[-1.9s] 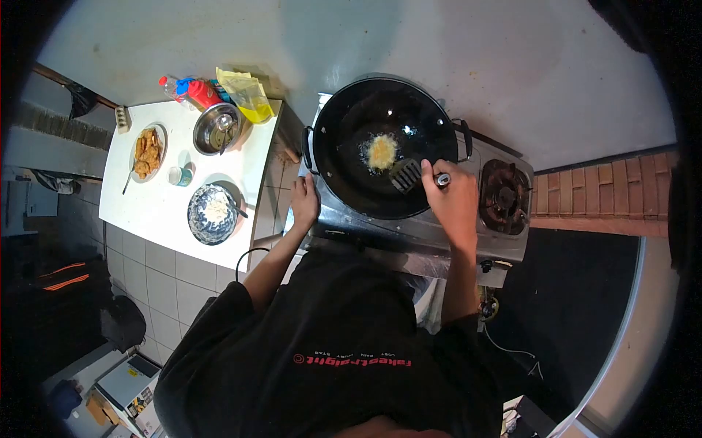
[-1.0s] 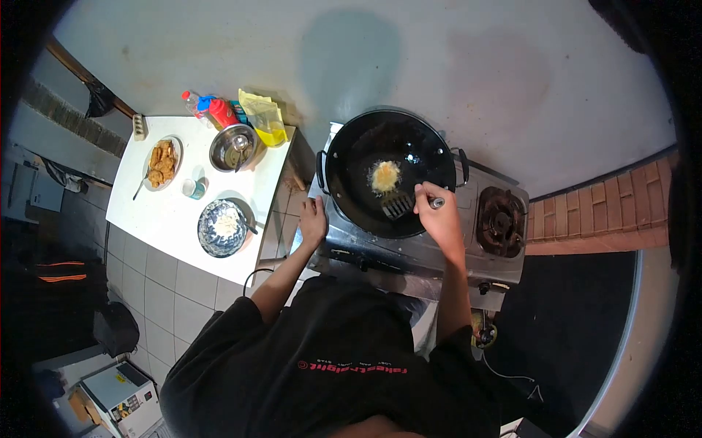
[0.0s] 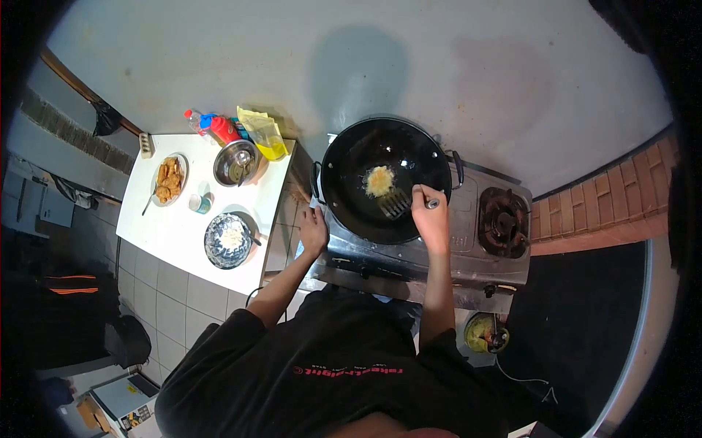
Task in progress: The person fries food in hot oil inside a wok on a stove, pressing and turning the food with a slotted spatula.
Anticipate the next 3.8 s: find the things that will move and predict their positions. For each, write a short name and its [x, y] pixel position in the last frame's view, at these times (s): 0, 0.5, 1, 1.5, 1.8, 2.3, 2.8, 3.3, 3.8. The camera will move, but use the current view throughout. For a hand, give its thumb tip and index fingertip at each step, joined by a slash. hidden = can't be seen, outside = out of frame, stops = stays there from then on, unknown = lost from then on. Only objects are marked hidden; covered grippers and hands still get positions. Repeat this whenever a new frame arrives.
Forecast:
black slotted spatula: [406, 203] [406, 201] [405, 199] [415, 194] [413, 188] [410, 192] [408, 189] [414, 197] [407, 187]
right hand: [417, 187]/[416, 196] [415, 187]/[414, 195] [416, 183]/[416, 193] [422, 167]/[425, 181] [422, 163]/[425, 179] [417, 164]/[421, 179] [414, 162]/[425, 185] [411, 171]/[430, 187] [407, 184]/[424, 186]

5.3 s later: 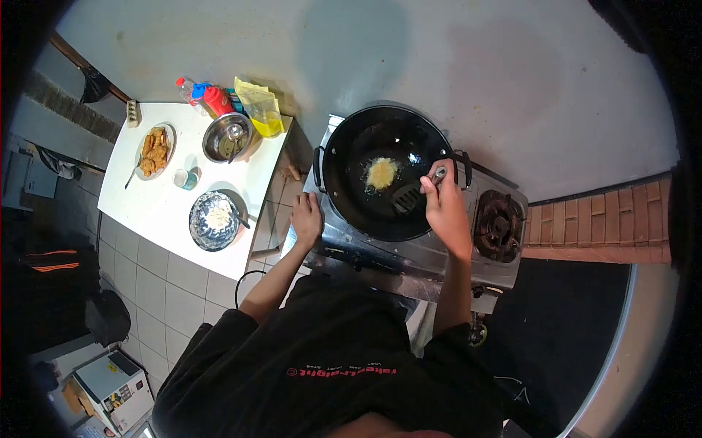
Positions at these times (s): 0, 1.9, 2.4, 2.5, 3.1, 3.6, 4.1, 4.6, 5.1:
right hand: [426, 177]/[435, 173] [424, 186]/[431, 184] [424, 184]/[432, 181] [423, 184]/[432, 180] [423, 187]/[430, 184] [424, 189]/[431, 185] [427, 186]/[436, 183] [430, 190]/[439, 186] [433, 193]/[441, 189]

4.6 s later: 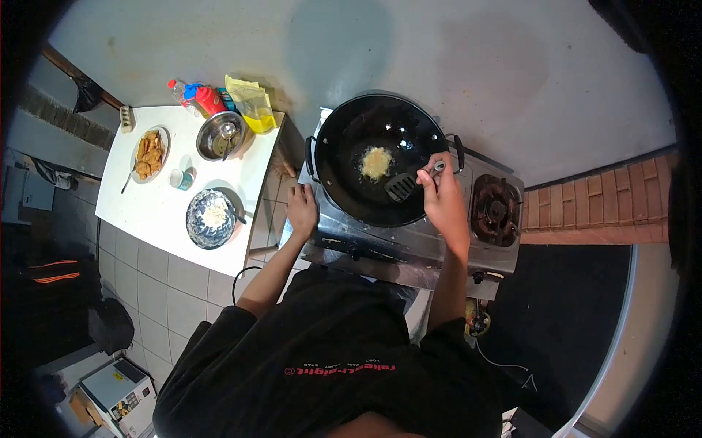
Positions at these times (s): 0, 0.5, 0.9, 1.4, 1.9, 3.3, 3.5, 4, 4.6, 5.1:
right hand: [422, 171]/[430, 166] [425, 174]/[433, 169] [423, 178]/[430, 172] [428, 173]/[436, 167] [429, 174]/[436, 168] [419, 186]/[413, 175] [420, 187]/[414, 175] [422, 184]/[420, 156] [424, 184]/[423, 159] [432, 183]/[437, 178]

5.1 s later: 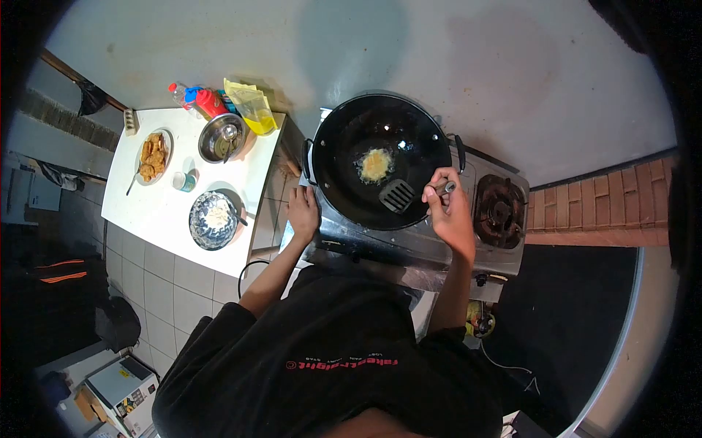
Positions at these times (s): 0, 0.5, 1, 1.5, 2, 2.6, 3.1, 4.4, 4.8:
black slotted spatula: [415, 193] [410, 178] [411, 171] [411, 172] [408, 177] [406, 171] [407, 172] [407, 178] [406, 178]
right hand: [428, 187]/[434, 181] [427, 174]/[432, 173] [426, 168]/[430, 166] [426, 166]/[430, 164] [419, 165]/[423, 164] [422, 162]/[426, 160] [421, 161]/[425, 160] stops

